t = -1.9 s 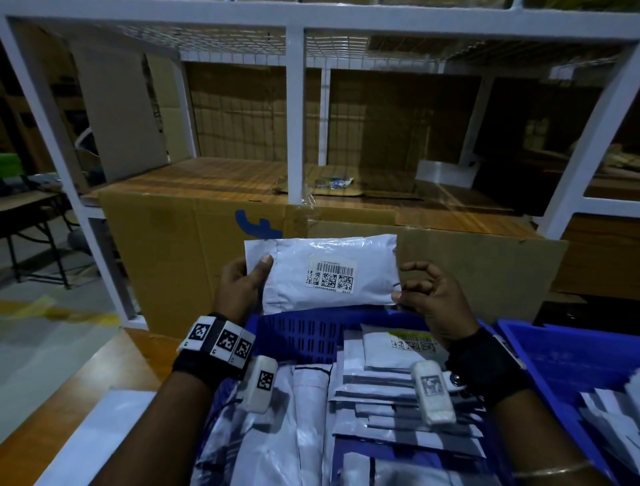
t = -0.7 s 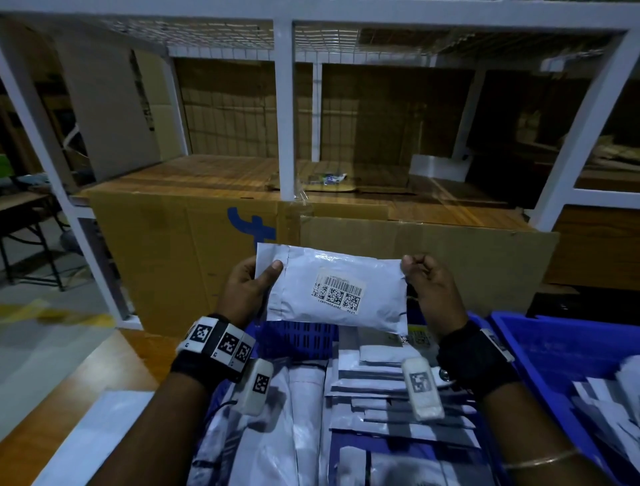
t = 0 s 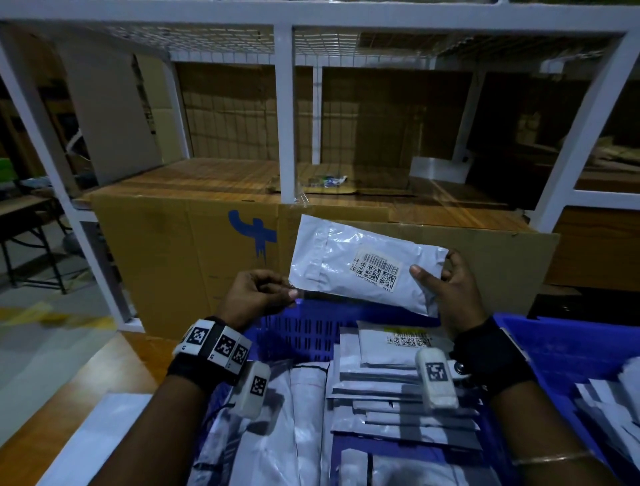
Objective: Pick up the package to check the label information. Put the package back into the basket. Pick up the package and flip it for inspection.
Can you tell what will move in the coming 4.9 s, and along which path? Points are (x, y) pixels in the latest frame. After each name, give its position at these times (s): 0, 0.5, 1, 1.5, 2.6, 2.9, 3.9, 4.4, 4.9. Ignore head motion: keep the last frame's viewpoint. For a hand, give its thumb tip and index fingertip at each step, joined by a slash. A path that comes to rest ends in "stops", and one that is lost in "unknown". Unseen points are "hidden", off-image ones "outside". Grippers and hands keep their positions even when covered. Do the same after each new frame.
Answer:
white mailer with barcode label: (367, 266) (362, 270) (357, 276) (342, 298) (353, 327) (357, 345) (414, 478) outside (421, 481)
left hand: (298, 294)/(291, 288) (296, 289)/(286, 299) (290, 292)/(287, 297) (282, 272)/(288, 276) (308, 278)/(312, 278) (322, 287)/(324, 290) (316, 287)/(315, 297) (312, 289)/(311, 296) (289, 288)/(281, 294)
right hand: (413, 269)/(421, 254) (408, 265)/(418, 254) (404, 275)/(412, 259) (391, 267)/(390, 277) (383, 318)/(385, 300) (361, 336)/(356, 317) (416, 470)/(400, 445) (405, 483)/(398, 445) (307, 413)/(303, 410)

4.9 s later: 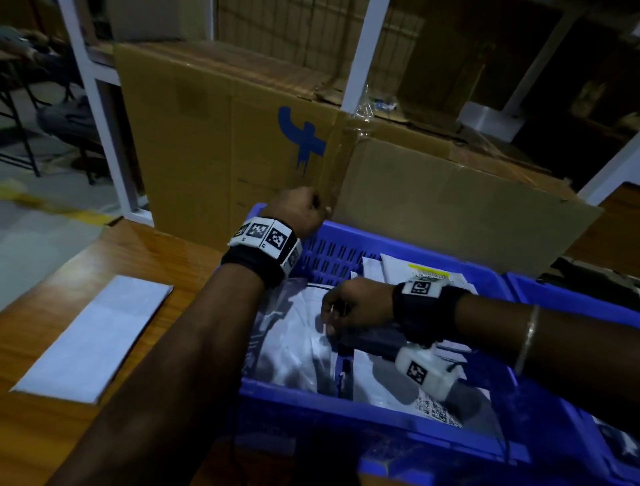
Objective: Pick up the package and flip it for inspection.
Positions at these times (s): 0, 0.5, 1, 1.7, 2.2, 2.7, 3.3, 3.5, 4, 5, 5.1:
white barcode mailer with black stripe: (290, 346) (290, 346) (291, 334) (370, 286) (366, 273) (367, 233) (395, 239) (396, 226) (406, 230) (417, 214) (408, 214)
left hand: (332, 206)/(319, 211) (328, 205)/(316, 210) (327, 202)/(313, 209) (369, 212)/(339, 218) (330, 204)/(327, 212) (320, 178)/(314, 164) (339, 196)/(334, 206) (332, 187)/(330, 196) (342, 188)/(338, 194) (343, 196)/(344, 195) (336, 184)/(335, 183)
right hand: (331, 323)/(326, 321) (290, 313)/(300, 302) (303, 303)/(307, 280) (365, 235)/(363, 232) (342, 231)/(345, 230) (384, 230)/(382, 220) (412, 240)/(409, 227) (428, 233)/(425, 226) (438, 226)/(439, 218) (455, 217)/(459, 224) (441, 228)/(453, 231)

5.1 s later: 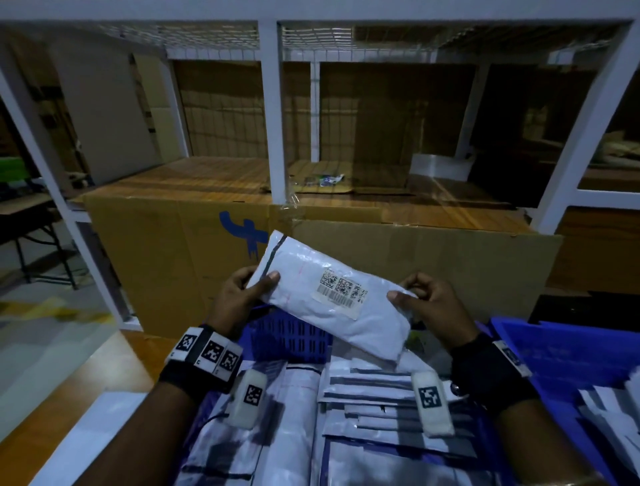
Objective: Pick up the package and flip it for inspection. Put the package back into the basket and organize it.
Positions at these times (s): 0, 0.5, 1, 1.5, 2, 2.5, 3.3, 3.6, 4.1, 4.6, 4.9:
white barcode mailer with black stripe: (333, 295) (328, 311) (336, 301) (350, 309) (349, 299) (356, 312) (361, 313) (363, 311) (364, 313) (364, 315) (371, 306)
left hand: (275, 272)/(275, 271) (295, 275)/(286, 259) (323, 312)/(323, 285) (321, 331)/(328, 303) (296, 296)/(300, 289) (293, 293)/(294, 292) (285, 285)/(283, 296) (279, 284)/(283, 293) (280, 289)/(283, 294) (284, 288)/(283, 297) (289, 289)/(290, 305)
right hand: (390, 292)/(402, 294) (346, 322)/(347, 307) (346, 305)/(351, 292) (379, 285)/(392, 263) (399, 271)/(412, 254) (403, 287)/(407, 276) (414, 293)/(414, 281) (414, 293)/(415, 280) (414, 292)/(414, 279) (411, 295)/(413, 282) (421, 291)/(420, 280)

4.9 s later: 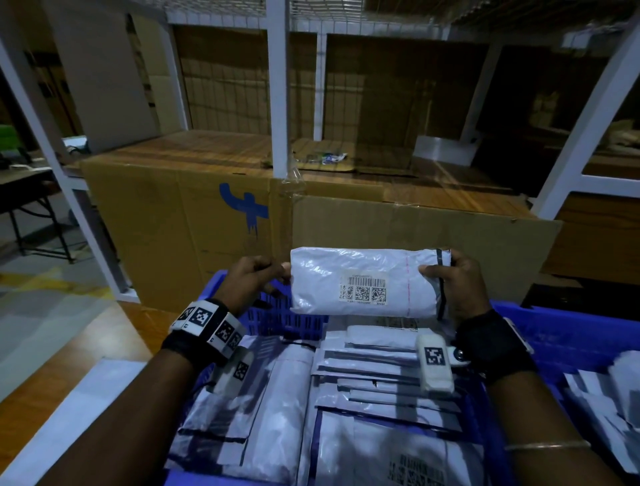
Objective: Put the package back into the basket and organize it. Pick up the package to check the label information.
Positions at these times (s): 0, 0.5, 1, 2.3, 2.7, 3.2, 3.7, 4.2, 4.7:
white barcode mailer with black stripe: (368, 283) (375, 275) (374, 271) (359, 316) (377, 373) (393, 442) (398, 458) (400, 461) (401, 469)
left hand: (288, 263)/(288, 279) (302, 290)/(297, 297) (294, 268)/(293, 284) (305, 287)/(311, 279) (298, 258)/(302, 277) (300, 263)/(303, 277) (301, 265)/(305, 279) (302, 264)/(306, 280) (300, 263)/(302, 274)
right hand: (418, 271)/(418, 260) (427, 266)/(429, 253) (428, 265)/(431, 256) (339, 302)/(344, 286) (368, 352)/(361, 347) (374, 417)/(370, 409) (382, 445)/(386, 407) (400, 464)/(345, 406) outside/(336, 429)

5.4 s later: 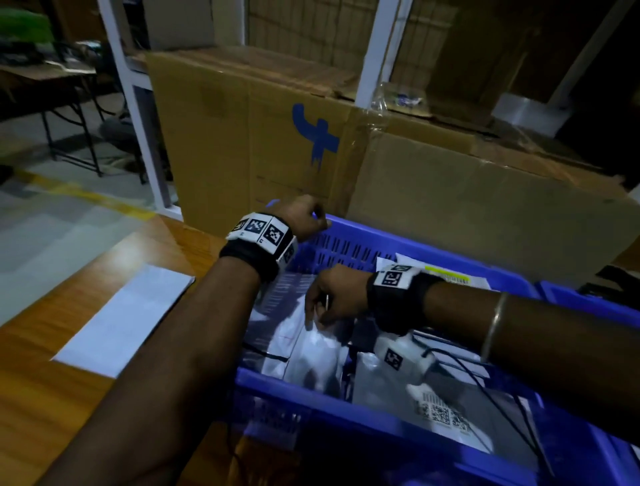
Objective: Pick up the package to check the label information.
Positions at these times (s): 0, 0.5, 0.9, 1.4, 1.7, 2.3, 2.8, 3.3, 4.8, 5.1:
flat plain white mailer: (275, 329) (275, 329) (272, 318) (314, 272) (367, 202) (399, 167) (416, 227) (432, 244) (452, 280) (455, 282)
left hand: (332, 221)/(323, 226) (327, 208)/(315, 212) (332, 209)/(321, 213) (311, 205)/(321, 203) (315, 201)/(316, 207) (356, 188)/(352, 186) (367, 225)/(369, 225) (366, 243)/(375, 236) (399, 277)/(400, 259) (402, 272)/(403, 264)
right hand: (323, 320)/(309, 319) (301, 336)/(287, 324) (295, 308)/(290, 304) (352, 246)/(352, 246) (396, 192)/(398, 194) (413, 174)/(417, 167) (444, 214)/(447, 200) (478, 219)/(486, 209) (468, 282)/(472, 273) (462, 296)/(463, 282)

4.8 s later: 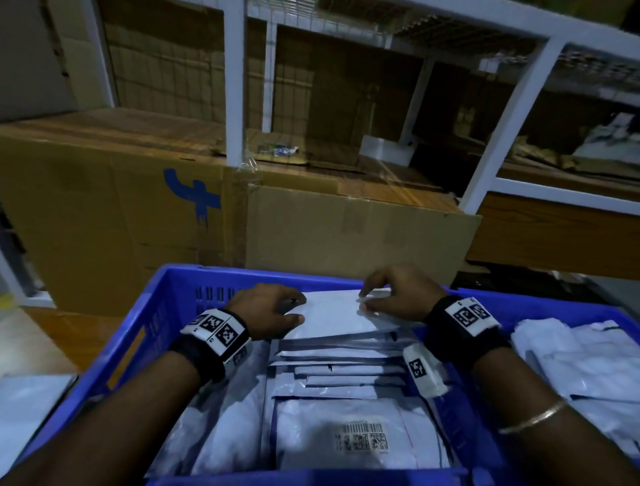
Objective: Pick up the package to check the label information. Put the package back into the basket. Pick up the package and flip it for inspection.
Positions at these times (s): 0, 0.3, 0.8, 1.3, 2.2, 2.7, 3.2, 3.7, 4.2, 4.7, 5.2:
flat plain white mailer: (335, 314) (338, 315) (339, 313) (339, 315) (313, 313) stops
padded white mailer with yellow-marked label: (235, 416) (235, 416) (235, 416) (235, 416) (235, 416) (235, 416) (223, 394) (232, 374) (253, 266) (277, 249) (298, 258)
left hand: (303, 316)/(302, 298) (303, 311)/(305, 302) (313, 313)/(313, 298) (322, 316)/(323, 303) (247, 270)/(244, 269) (238, 270)/(233, 272) (238, 268)/(234, 270) (230, 251)/(237, 252) (217, 206)/(244, 250) (258, 267)/(251, 251) (256, 280)/(275, 249)
right hand: (361, 306)/(364, 296) (360, 320)/(361, 304) (362, 317)/(366, 302) (363, 319)/(365, 302) (263, 366)/(259, 369) (224, 441)/(196, 428) (237, 441)/(197, 428) (248, 365)/(228, 351) (288, 255)/(298, 245) (316, 240)/(325, 233) (335, 229)/(323, 239)

